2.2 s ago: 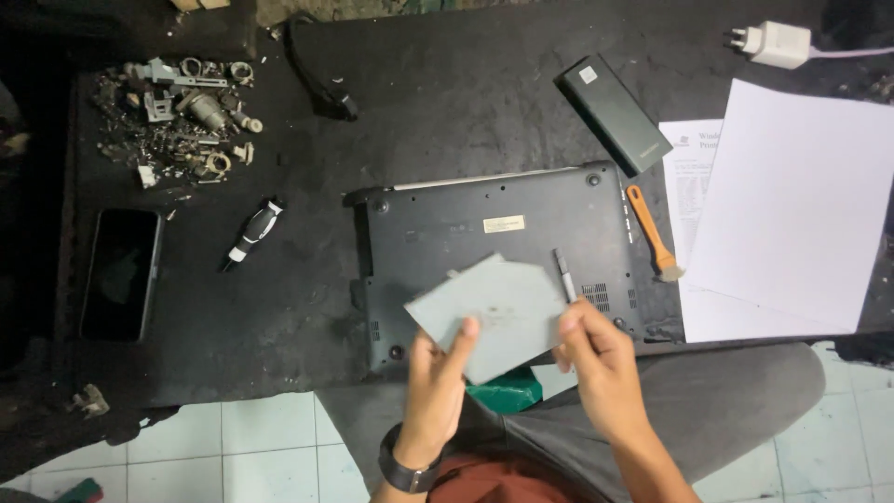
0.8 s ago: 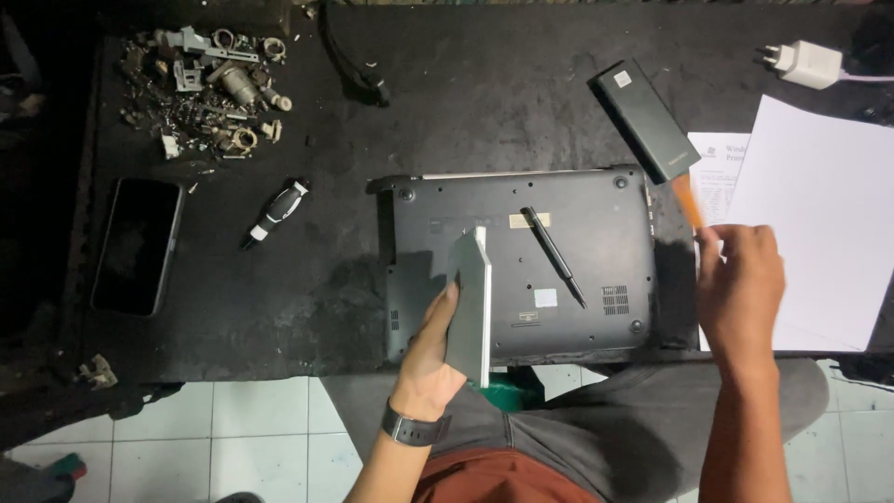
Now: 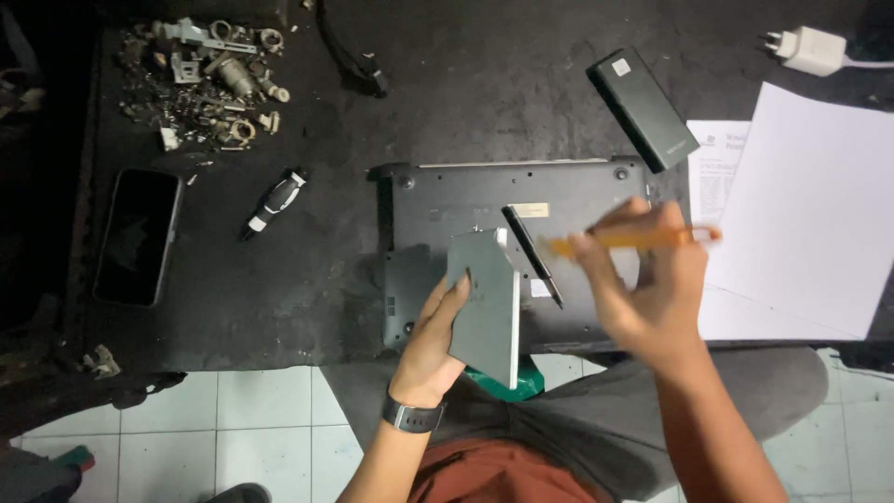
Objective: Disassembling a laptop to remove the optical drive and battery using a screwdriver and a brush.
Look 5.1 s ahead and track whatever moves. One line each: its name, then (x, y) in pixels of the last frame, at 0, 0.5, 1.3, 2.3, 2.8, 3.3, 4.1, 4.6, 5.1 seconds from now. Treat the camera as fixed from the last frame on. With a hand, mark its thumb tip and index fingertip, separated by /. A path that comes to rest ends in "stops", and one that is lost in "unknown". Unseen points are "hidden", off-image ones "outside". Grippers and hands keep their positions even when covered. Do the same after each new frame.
silver optical drive: (485, 307) (497, 331) (515, 371) (483, 270) (514, 263) (516, 260) (497, 303) (480, 293) (465, 274)
orange-handled brush: (624, 239) (634, 219) (595, 226) (679, 289) (649, 278) (591, 302) (627, 214) (562, 242) (559, 280)
left hand: (459, 284)/(482, 259) (475, 301)/(492, 273) (501, 349)/(516, 309) (480, 282)/(472, 259) (499, 281)/(507, 253) (499, 289)/(503, 256) (427, 269)/(485, 213) (383, 257)/(468, 204) (370, 241)/(451, 193)
right hand: (579, 232)/(604, 231) (590, 219)/(609, 225) (556, 242)/(573, 246) (635, 273)/(647, 270) (596, 281)/(608, 282) (548, 284)/(556, 291) (601, 201)/(567, 152) (532, 266)/(506, 259) (557, 266)/(555, 268)

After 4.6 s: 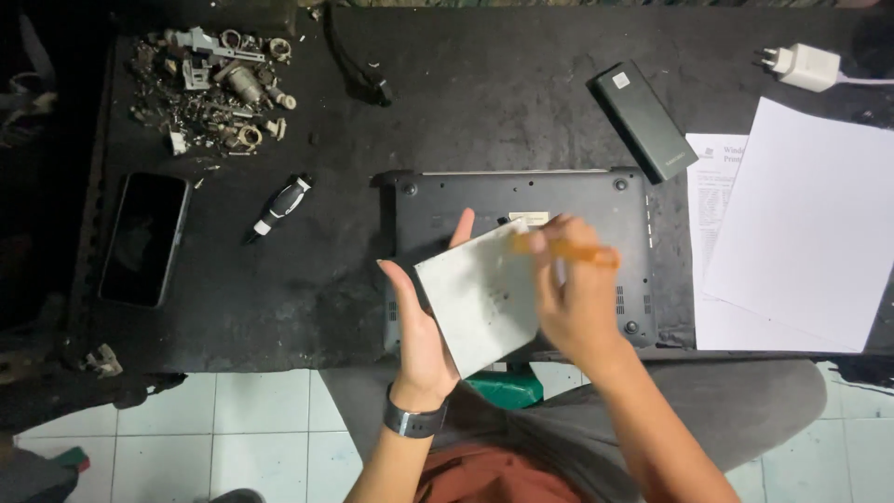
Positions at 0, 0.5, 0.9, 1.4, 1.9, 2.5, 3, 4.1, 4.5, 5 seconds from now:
silver optical drive: (481, 298) (466, 279) (485, 277) (495, 305) (468, 321) (461, 260) (500, 291) (492, 247) (480, 237) (492, 228)
orange-handled brush: (562, 249) (558, 286) (523, 353) (593, 242) (566, 347) (610, 329) (631, 271) (527, 315) (598, 279) (580, 311)
left hand: (385, 260)/(470, 210) (373, 244)/(453, 199) (395, 240)/(474, 192) (426, 250)/(478, 214) (419, 240)/(479, 257) (405, 203)/(451, 214) (453, 224)/(479, 236) (408, 279)/(442, 230) (398, 275)/(424, 224) (408, 261)/(442, 212)
right hand: (532, 272)/(506, 265) (557, 273)/(554, 275) (520, 315)/(533, 320) (563, 227)/(545, 236) (534, 341)/(508, 331) (565, 317)/(547, 329) (564, 258)/(556, 263) (549, 294)/(525, 304) (559, 269)/(562, 286) (577, 285)/(559, 306)

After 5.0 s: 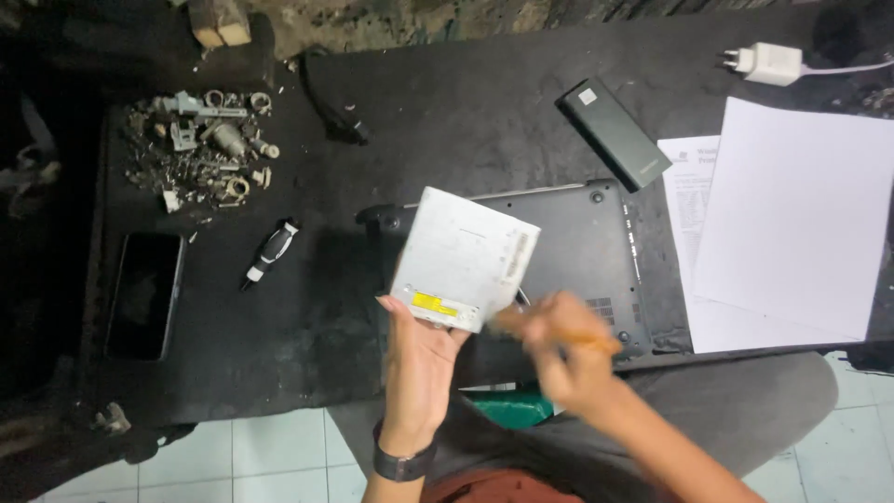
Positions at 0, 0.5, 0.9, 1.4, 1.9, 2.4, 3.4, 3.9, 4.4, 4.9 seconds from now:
silver optical drive: (464, 260) (476, 275) (477, 270) (457, 134) (460, 110) stops
orange-handled brush: (559, 333) (574, 317) (553, 300) (645, 345) (649, 388) (680, 272) (662, 256) stops
slim black screwdriver: (521, 295) (521, 295) (521, 295) (521, 295) (521, 295) (521, 295) (519, 271) (605, 261) (716, 174) (721, 151)
left hand: (386, 300)/(419, 247) (428, 291)/(462, 266) (432, 286)/(469, 260) (414, 141)/(423, 126) (437, 107)/(427, 98) (450, 125)/(409, 108) (459, 303)/(428, 251) (472, 300)/(449, 240) (575, 323)/(578, 268) (573, 319)/(579, 266)
right hand: (554, 307)/(541, 327) (545, 323)/(532, 322) (527, 292)/(538, 324) (638, 331)/(606, 332) (645, 368)/(617, 362) (664, 273)/(688, 240) (521, 282)/(535, 285) (616, 247)/(614, 225) (684, 184)/(784, 153) (690, 178)/(718, 145)

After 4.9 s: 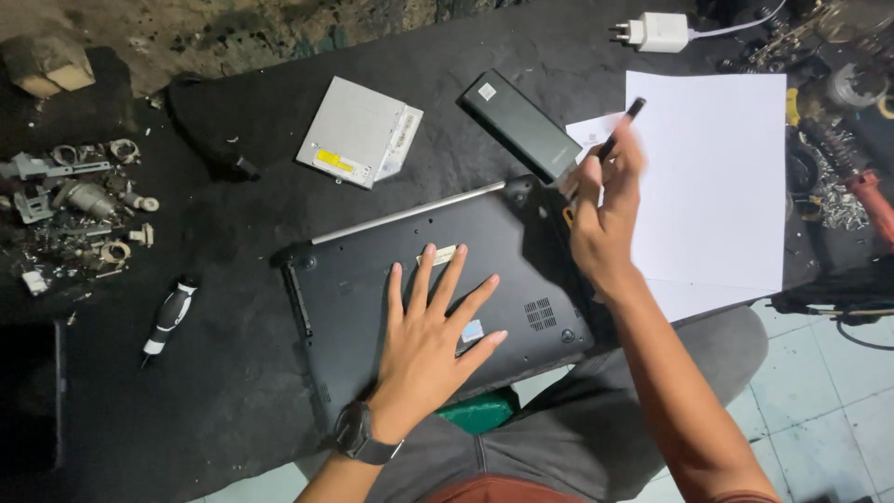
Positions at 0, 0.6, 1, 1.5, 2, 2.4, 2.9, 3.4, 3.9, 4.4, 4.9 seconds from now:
slim black screwdriver: (609, 144) (583, 201) (583, 197) (591, 132) (566, 151) (566, 155) (563, 156) stops
left hand: (502, 334)/(498, 277) (345, 387)/(302, 352) (348, 390)/(302, 350) (518, 325)/(520, 262) (524, 305)/(518, 248) (525, 305)/(518, 248) (525, 306)/(516, 250) (442, 355)/(430, 292) (421, 354)/(407, 297) stops
right hand: (592, 170)/(609, 135) (527, 244)/(561, 225) (528, 241)/(562, 224) (565, 146)/(647, 94) (549, 161)/(612, 112) (540, 168)/(611, 118) (535, 167)/(606, 119) (531, 167)/(592, 135) (540, 171)/(593, 130) (537, 170)/(590, 130) (536, 169)/(582, 131)

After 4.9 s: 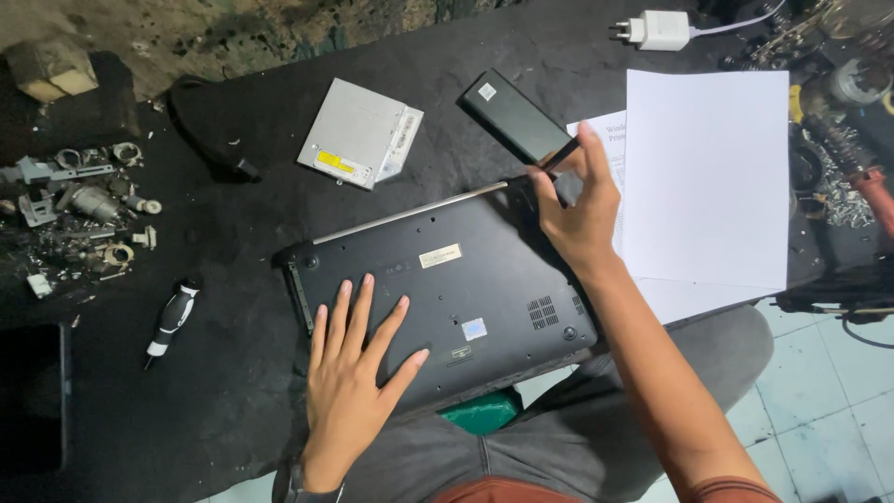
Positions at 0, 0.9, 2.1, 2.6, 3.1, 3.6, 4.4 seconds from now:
slim black screwdriver: (556, 158) (447, 186) (428, 200) (427, 199) (448, 193) (318, 216) (315, 238)
left hand: (421, 353)/(407, 298) (418, 357)/(401, 301) (418, 355)/(401, 299) (418, 355)/(401, 299) (418, 355)/(400, 301) (409, 359)/(389, 307) (408, 357)/(391, 306)
right hand: (535, 169)/(580, 130) (435, 196)/(471, 148) (420, 214)/(431, 170) (423, 212)/(428, 169) (427, 210)/(459, 169) (314, 234)/(310, 179) (318, 247)/(294, 209)

